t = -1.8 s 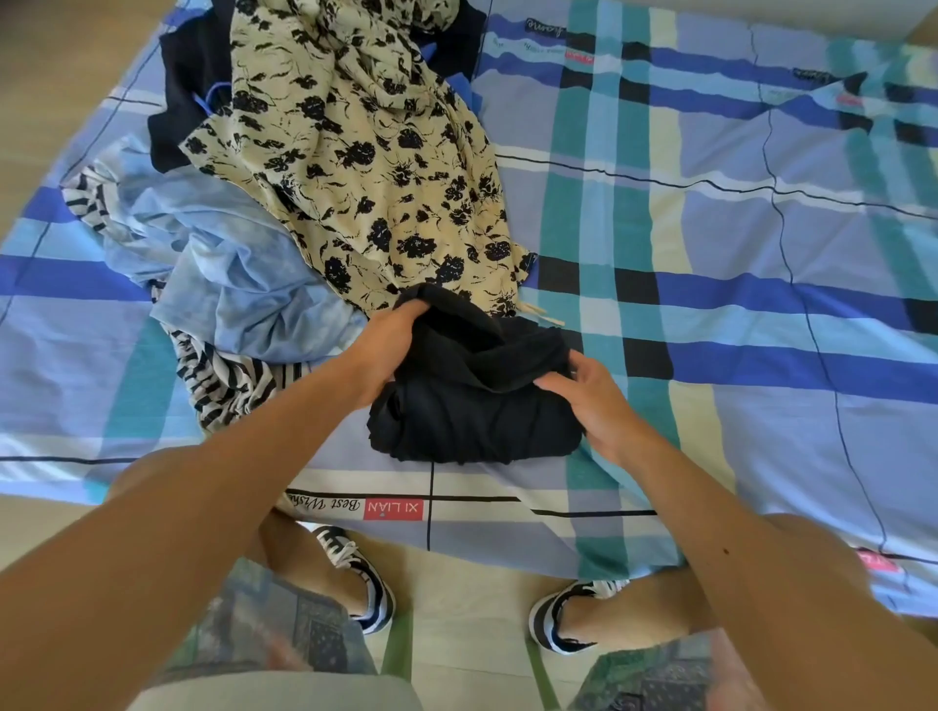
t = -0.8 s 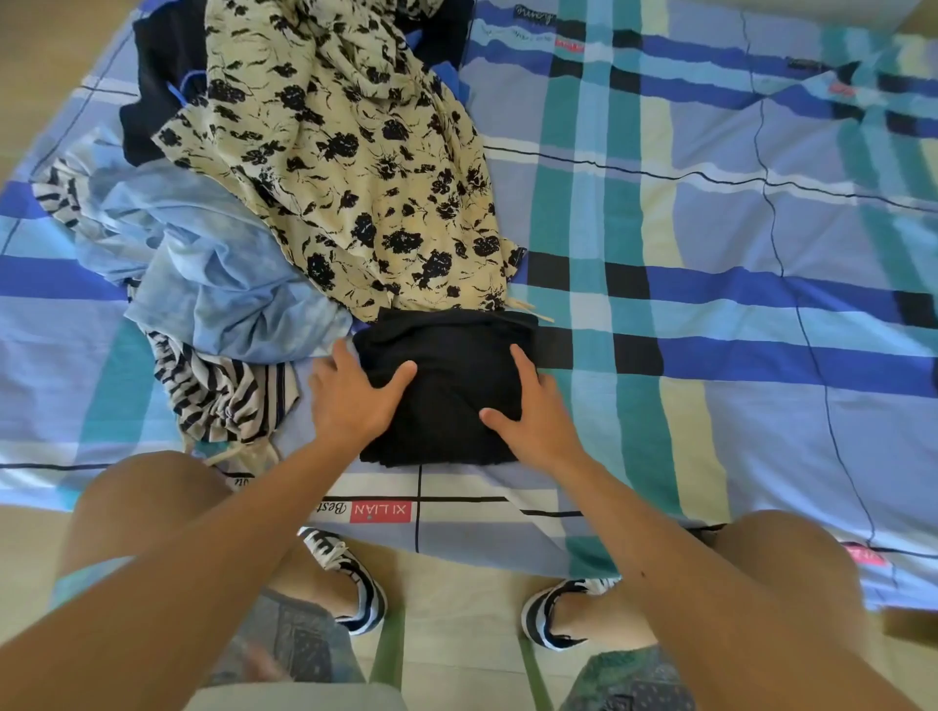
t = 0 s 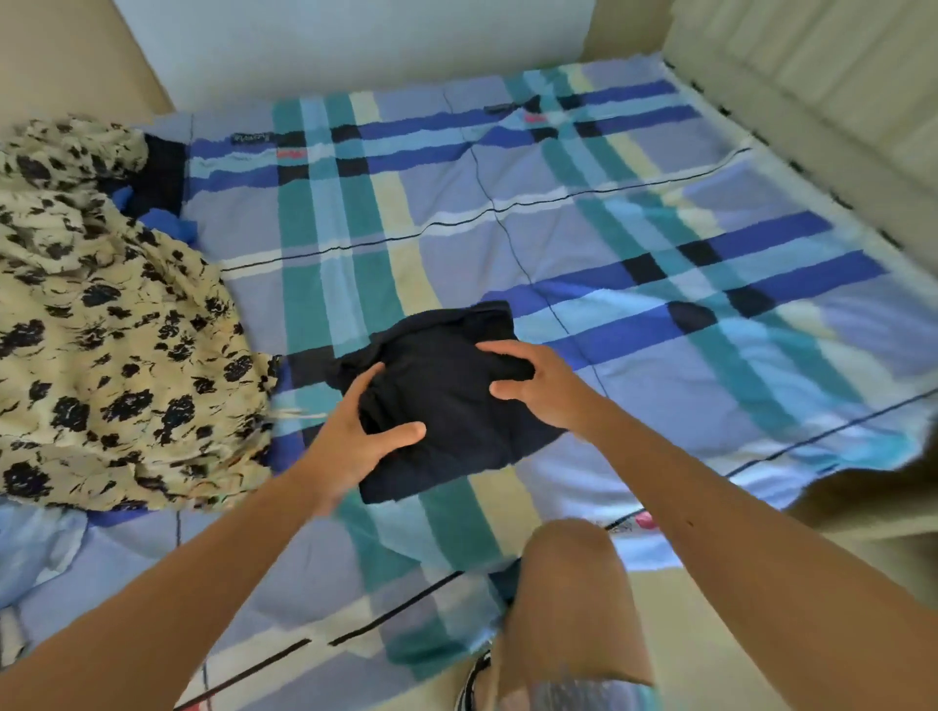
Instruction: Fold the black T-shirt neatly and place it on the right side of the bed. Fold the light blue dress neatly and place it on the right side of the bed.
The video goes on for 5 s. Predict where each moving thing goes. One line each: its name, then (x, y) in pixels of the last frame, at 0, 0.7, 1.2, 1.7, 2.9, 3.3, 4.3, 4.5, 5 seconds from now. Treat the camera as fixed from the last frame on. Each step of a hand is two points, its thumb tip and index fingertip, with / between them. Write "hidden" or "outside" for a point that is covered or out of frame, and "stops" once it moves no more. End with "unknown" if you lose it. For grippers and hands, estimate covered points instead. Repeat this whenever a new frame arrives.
black T-shirt: (444, 396) (831, 313) (637, 544) stops
light blue tie-dye dress: (32, 545) (32, 545) (32, 545) (32, 545) outside outside (212, 589) (176, 579) (158, 643)
left hand: (432, 429)/(394, 363) (666, 387)/(681, 327) (592, 401)/(584, 357) (250, 535)/(229, 502) (24, 566)/(23, 536) (59, 700)/outside (143, 631)/(168, 605) outside/(4, 487) (10, 576)/(62, 525)
right hand: (494, 393)/(479, 351) (656, 373)/(689, 335) (624, 368)/(662, 327) (297, 513)/(323, 442) (134, 553)/(125, 578) (100, 609)/(91, 594) (195, 607)/(226, 597) (286, 472)/(197, 512) (107, 496)/(78, 482)

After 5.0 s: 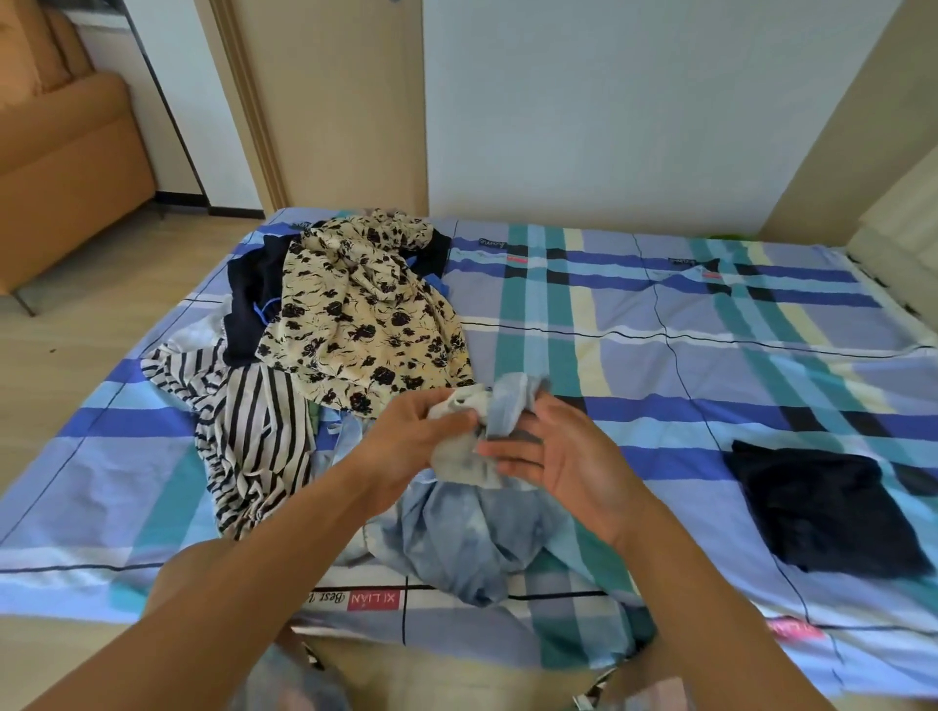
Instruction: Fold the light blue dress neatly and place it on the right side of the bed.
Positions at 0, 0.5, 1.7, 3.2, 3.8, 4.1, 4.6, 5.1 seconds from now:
light blue tie-dye dress: (469, 498) (433, 477) (491, 494) (465, 514) (511, 397) (527, 381) (527, 367) (520, 335)
left hand: (474, 417)/(483, 408) (421, 354)/(454, 379) (387, 528)/(335, 502) (493, 432)/(491, 417) (360, 220)/(367, 210) (421, 162)/(447, 178) (405, 176)/(431, 152) (326, 118)/(331, 119)
right hand: (533, 396)/(501, 391) (451, 492)/(455, 444) (596, 478)/(612, 463) (547, 433)/(547, 415) (691, 224)/(680, 235) (640, 281)/(630, 255) (647, 215)/(632, 220) (736, 209)/(746, 203)

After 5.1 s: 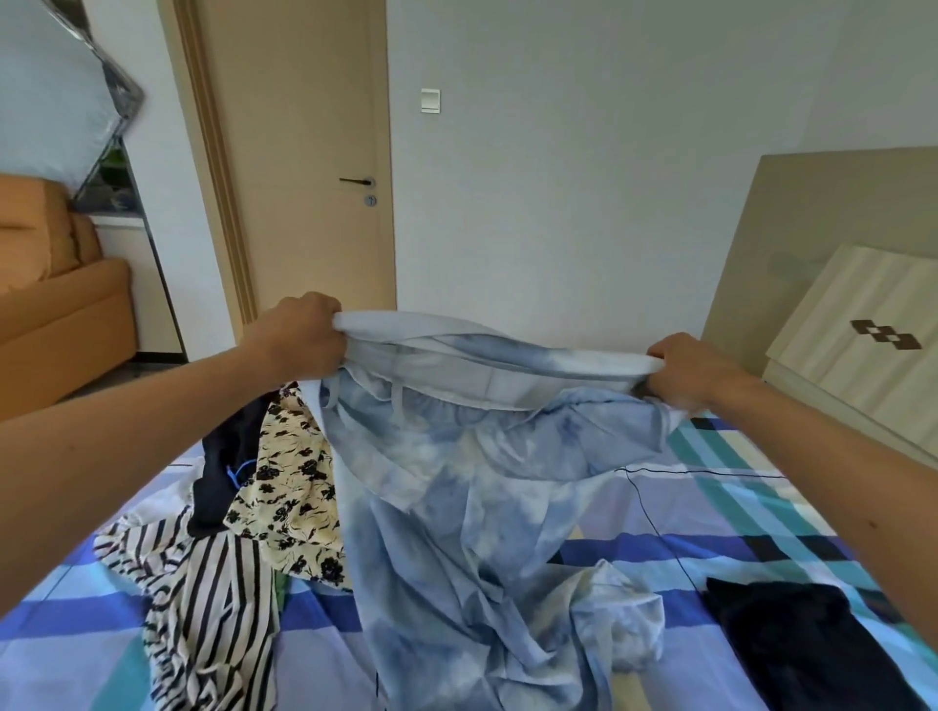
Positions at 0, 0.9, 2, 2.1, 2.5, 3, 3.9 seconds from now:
light blue tie-dye dress: (484, 506) (481, 536) (464, 522) (464, 532) (476, 553) (481, 522) (468, 550)
left hand: (325, 341)/(329, 344) (343, 393)/(336, 394) (350, 324)/(369, 365) (394, 340)/(395, 389) (387, 427)/(397, 424) (388, 378)/(369, 398) (374, 523)/(398, 438)
right hand: (640, 390)/(646, 385) (637, 430)/(665, 425) (632, 382)/(611, 327) (623, 408)/(600, 341) (604, 406)/(604, 368) (591, 401)/(596, 423) (585, 446)/(566, 436)

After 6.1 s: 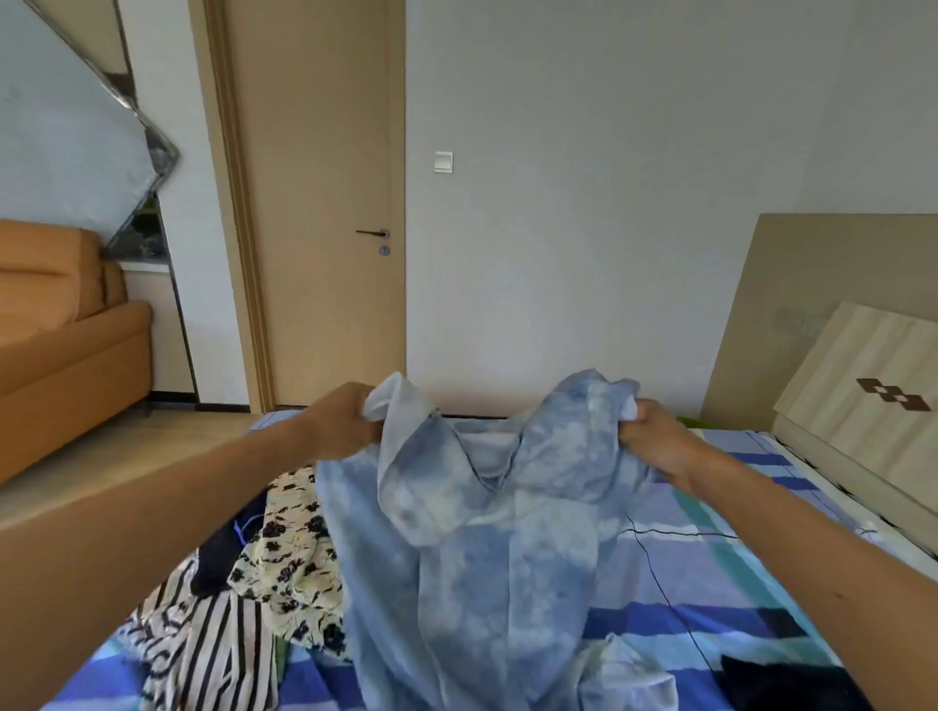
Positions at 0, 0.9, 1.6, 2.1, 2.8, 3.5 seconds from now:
light blue tie-dye dress: (484, 557) (539, 93) (496, 465) (492, 604) outside outside
left hand: (393, 436)/(390, 436) outside (406, 264)/(406, 260) (407, 435)/(416, 434) outside outside
right hand: (604, 427)/(594, 433) outside (597, 270)/(590, 272) (579, 440)/(581, 441) outside outside

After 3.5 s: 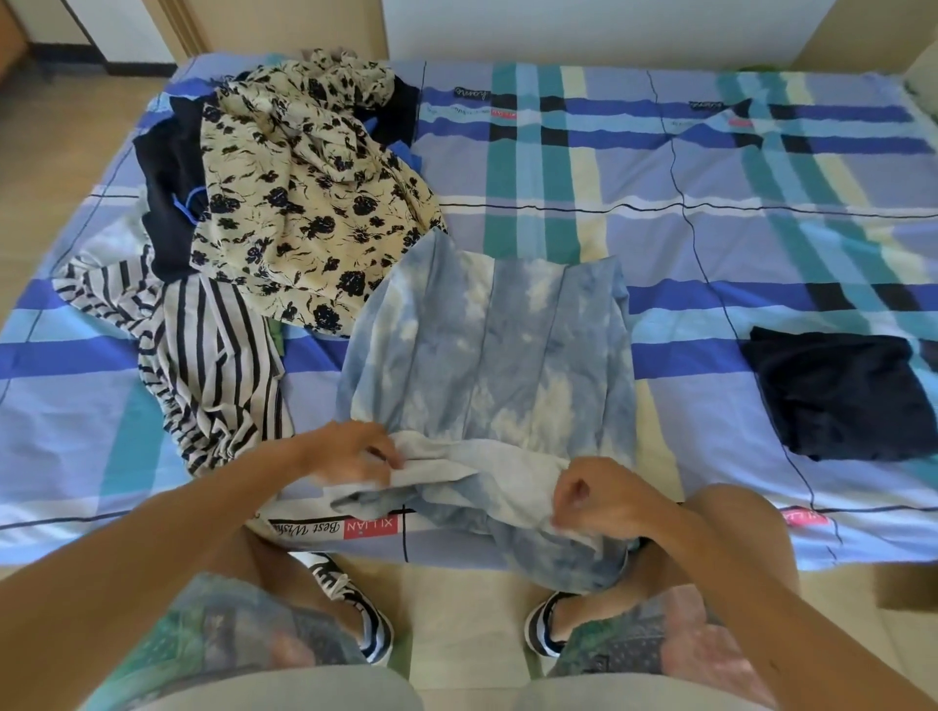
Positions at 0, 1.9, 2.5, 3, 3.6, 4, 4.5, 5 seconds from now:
light blue tie-dye dress: (491, 403) (508, 380) (500, 361) (507, 350) (498, 349) (494, 338) (494, 349) (548, 389)
left hand: (392, 480)/(400, 470) (377, 278)/(384, 291) (456, 494)/(459, 429) (415, 331)/(408, 351) (405, 366)/(406, 371) (386, 230)/(382, 227) (456, 420)/(460, 346) (418, 464)/(480, 422)
right hand: (554, 519)/(561, 514) (676, 337)/(649, 336) (581, 402)/(622, 357) (529, 357)/(535, 363) (570, 264)/(575, 277) (590, 263)/(598, 265) (570, 358)/(626, 353) (661, 405)/(668, 381)

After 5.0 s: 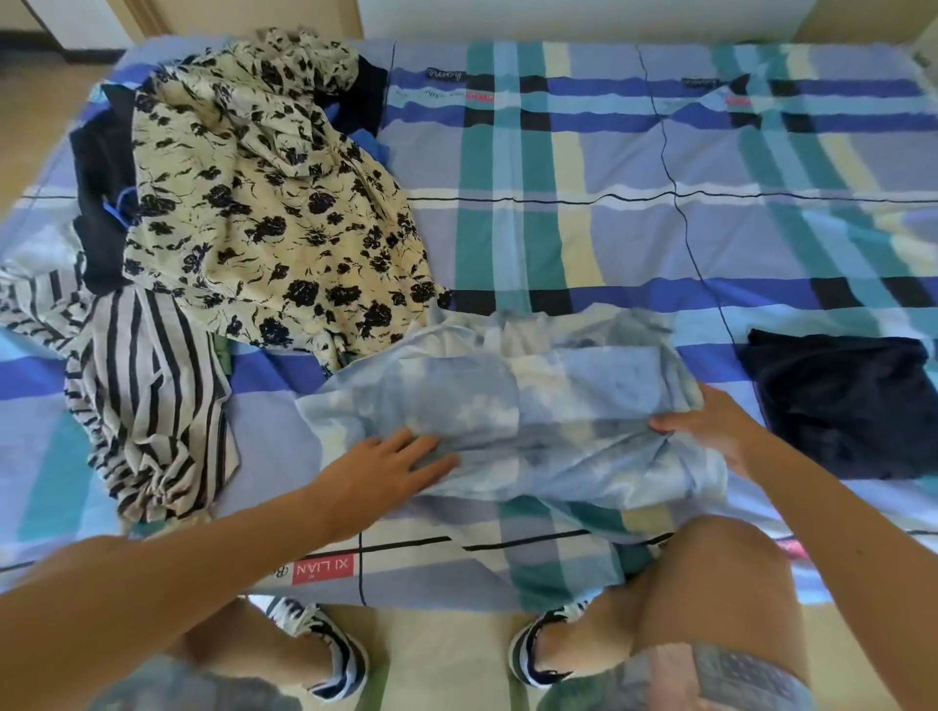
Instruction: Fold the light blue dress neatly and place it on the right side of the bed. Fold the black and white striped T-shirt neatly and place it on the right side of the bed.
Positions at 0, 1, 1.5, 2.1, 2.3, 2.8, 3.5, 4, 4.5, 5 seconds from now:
light blue tie-dye dress: (520, 410) (421, 411) (423, 414) (491, 392) (614, 339) (829, 395) (839, 401) (793, 389) stops
black and white striped T-shirt: (147, 388) (147, 388) (147, 388) (147, 388) (147, 388) (147, 388) (147, 388) (147, 388) (147, 388) (120, 367)
left hand: (375, 499)/(445, 449) (349, 355)/(383, 391) (396, 415)/(314, 432) (484, 403)/(470, 400) (634, 348)/(614, 339) (814, 435)/(783, 424) (790, 422)/(792, 360) (451, 443)/(428, 398) (250, 453)/(219, 410) (204, 452)/(222, 445)
right hand: (647, 426)/(655, 398) (364, 453)/(395, 381) (456, 419)/(514, 378) (545, 403)/(580, 332) (695, 356)/(739, 279) (918, 432)/outside (854, 404)/(918, 372) (487, 428)/(527, 375) (392, 510)/(409, 452) (366, 507)/(382, 459)

